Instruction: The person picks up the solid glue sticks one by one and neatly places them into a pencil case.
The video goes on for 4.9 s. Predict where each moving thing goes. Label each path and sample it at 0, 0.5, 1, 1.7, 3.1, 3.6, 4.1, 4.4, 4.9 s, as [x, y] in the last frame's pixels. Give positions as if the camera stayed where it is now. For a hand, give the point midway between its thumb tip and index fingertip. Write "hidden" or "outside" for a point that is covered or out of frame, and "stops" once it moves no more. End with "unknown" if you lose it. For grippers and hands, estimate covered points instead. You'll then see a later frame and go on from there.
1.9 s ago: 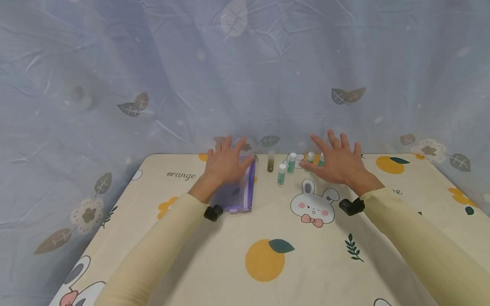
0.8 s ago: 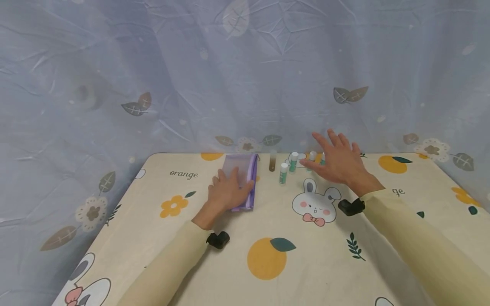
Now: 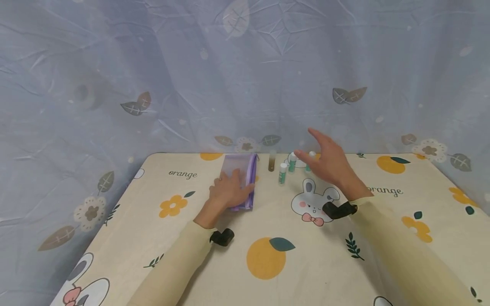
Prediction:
right hand: [302, 141] [296, 144] [287, 153] [281, 166] [280, 170] [280, 168] [279, 168] [278, 168] [274, 168]

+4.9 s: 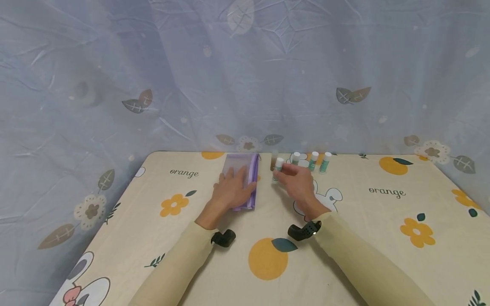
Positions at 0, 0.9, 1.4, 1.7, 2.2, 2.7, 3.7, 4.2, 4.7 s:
green glue stick with white cap: [278, 168] [265, 170] [261, 172] [258, 173] [257, 173] [257, 173] [257, 174] [256, 174] [252, 174]
right hand: [276, 168] [263, 170] [260, 171] [257, 173] [257, 173] stops

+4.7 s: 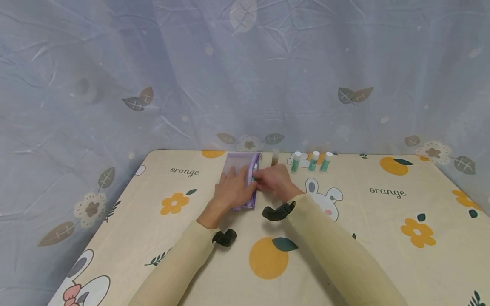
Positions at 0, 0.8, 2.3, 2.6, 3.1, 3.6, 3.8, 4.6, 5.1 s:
green glue stick with white cap: [253, 173] [238, 171] stops
right hand: [254, 173] [252, 172] [260, 156] [261, 154] [265, 151] [275, 146] [279, 144] [306, 138] [320, 138]

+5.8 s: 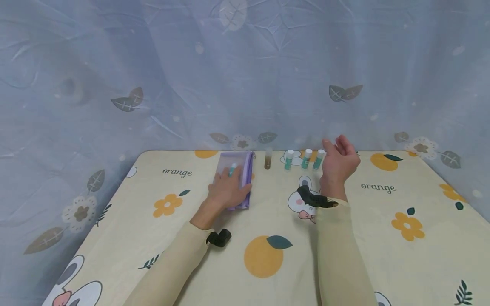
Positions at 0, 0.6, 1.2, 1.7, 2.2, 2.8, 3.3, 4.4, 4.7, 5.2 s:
green glue stick with white cap: [318, 160] [318, 160] [318, 160] [319, 160] [318, 160] [319, 159] [318, 159] [321, 153] [323, 147] [324, 143]
right hand: [333, 136] [333, 137] [324, 145] [323, 149] [322, 150] [319, 154] [319, 154] [322, 148] [323, 144] [323, 139]

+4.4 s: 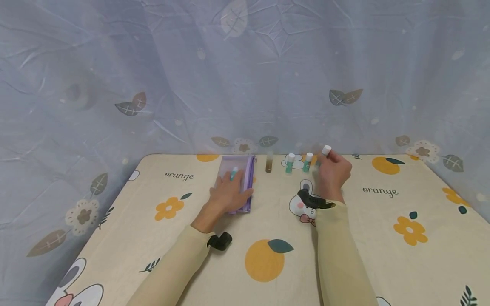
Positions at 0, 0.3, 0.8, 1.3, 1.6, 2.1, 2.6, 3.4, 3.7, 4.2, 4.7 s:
green glue stick with white cap: [322, 156] [324, 150] [324, 146] [325, 140] [323, 141] [323, 140] [316, 139] [303, 139] [296, 139] [283, 139] [272, 141]
right hand: [322, 151] [323, 147] [323, 142] [325, 135] [323, 135] [322, 134] [316, 134] [301, 134] [295, 134] [281, 135] [271, 136]

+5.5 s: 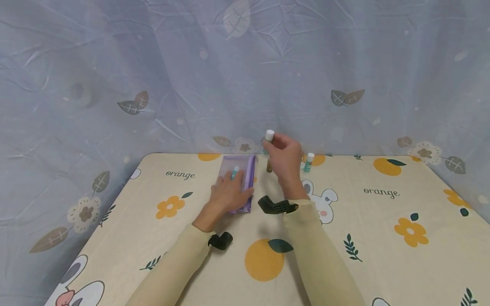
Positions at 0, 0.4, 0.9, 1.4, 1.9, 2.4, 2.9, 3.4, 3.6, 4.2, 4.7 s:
green glue stick with white cap: [267, 142] [265, 143] [264, 145] [264, 150] [262, 154] [260, 159] [258, 163] [257, 168] [257, 169] [255, 169] [253, 172]
right hand: [265, 138] [263, 138] [262, 141] [262, 147] [261, 150] [258, 155] [257, 160] [256, 164] [256, 164] [256, 164] [252, 169]

